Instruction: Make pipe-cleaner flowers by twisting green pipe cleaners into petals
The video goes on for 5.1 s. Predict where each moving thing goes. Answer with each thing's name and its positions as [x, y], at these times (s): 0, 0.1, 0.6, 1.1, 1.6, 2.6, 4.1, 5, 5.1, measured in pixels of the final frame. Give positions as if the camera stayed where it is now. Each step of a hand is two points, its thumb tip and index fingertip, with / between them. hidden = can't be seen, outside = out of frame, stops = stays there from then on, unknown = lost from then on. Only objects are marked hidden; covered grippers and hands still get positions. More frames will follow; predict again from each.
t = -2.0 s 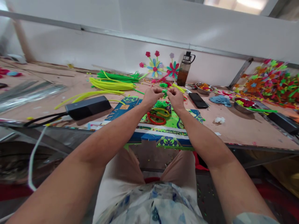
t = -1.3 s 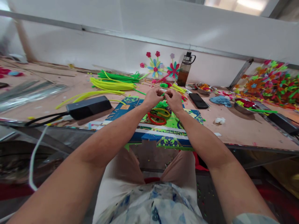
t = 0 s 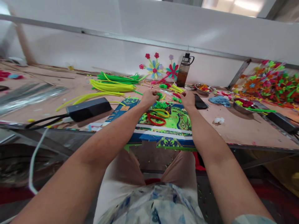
small green pipe-cleaner piece: [175, 99] [175, 99] [173, 98] [173, 98] [167, 92] hidden hidden hidden hidden
left hand: [159, 99]/[162, 97] [159, 100]/[162, 97] [161, 94]/[160, 97] [158, 95]/[157, 95] [163, 96]/[160, 98] [162, 96]/[164, 95] stops
right hand: [181, 96]/[180, 97] [178, 97]/[178, 98] [175, 100]/[175, 100] [173, 100]/[173, 101] [171, 93]/[169, 94] [163, 94]/[163, 96] [165, 95]/[165, 97] stops

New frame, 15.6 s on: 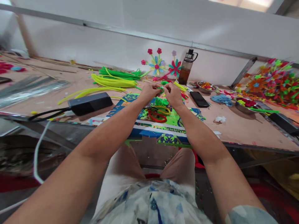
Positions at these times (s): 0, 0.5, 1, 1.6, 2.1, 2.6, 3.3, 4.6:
green pipe-cleaner flower: [162, 89] [162, 89] [163, 93] [164, 96] [164, 93] [163, 86] stops
small green pipe-cleaner piece: hidden hidden [182, 99] [181, 98] [173, 86] hidden hidden hidden
left hand: [164, 92]/[163, 90] [164, 90]/[163, 89] [165, 93]/[162, 93] [166, 96]/[163, 96] [167, 94]/[166, 95] [165, 88]/[164, 89] stops
right hand: [164, 90]/[163, 92] [164, 90]/[163, 91] [188, 92]/[186, 93] [180, 100]/[182, 100] [174, 89]/[173, 88] [166, 88]/[166, 87] [164, 91]/[163, 93] [165, 89]/[164, 89]

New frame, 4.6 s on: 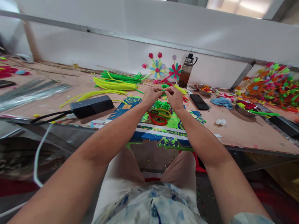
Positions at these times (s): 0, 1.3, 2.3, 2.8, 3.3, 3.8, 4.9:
right hand: [165, 92]/[164, 92] [167, 91]/[167, 92] [166, 91]/[166, 93] [167, 91]/[167, 92] [167, 90]/[167, 91] [166, 91]/[166, 92] [166, 107]/[164, 103]

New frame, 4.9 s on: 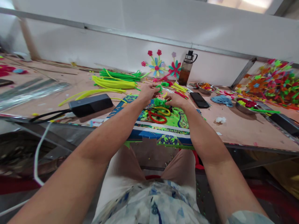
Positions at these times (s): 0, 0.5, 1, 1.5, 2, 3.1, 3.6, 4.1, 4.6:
green pipe-cleaner flower: [159, 88] [159, 90] [164, 91] [164, 90] [164, 90] [158, 94] [162, 87] [164, 88] [160, 88]
left hand: [162, 90]/[159, 89] [163, 91]/[160, 90] [166, 93]/[165, 93] [166, 94]/[167, 91] [165, 89]/[164, 90] [162, 93]/[163, 89] [165, 88]/[161, 87] [167, 88]/[167, 89] [162, 88]/[161, 89]
right hand: [166, 105]/[164, 102] [169, 102]/[167, 101] [168, 92]/[168, 91] stops

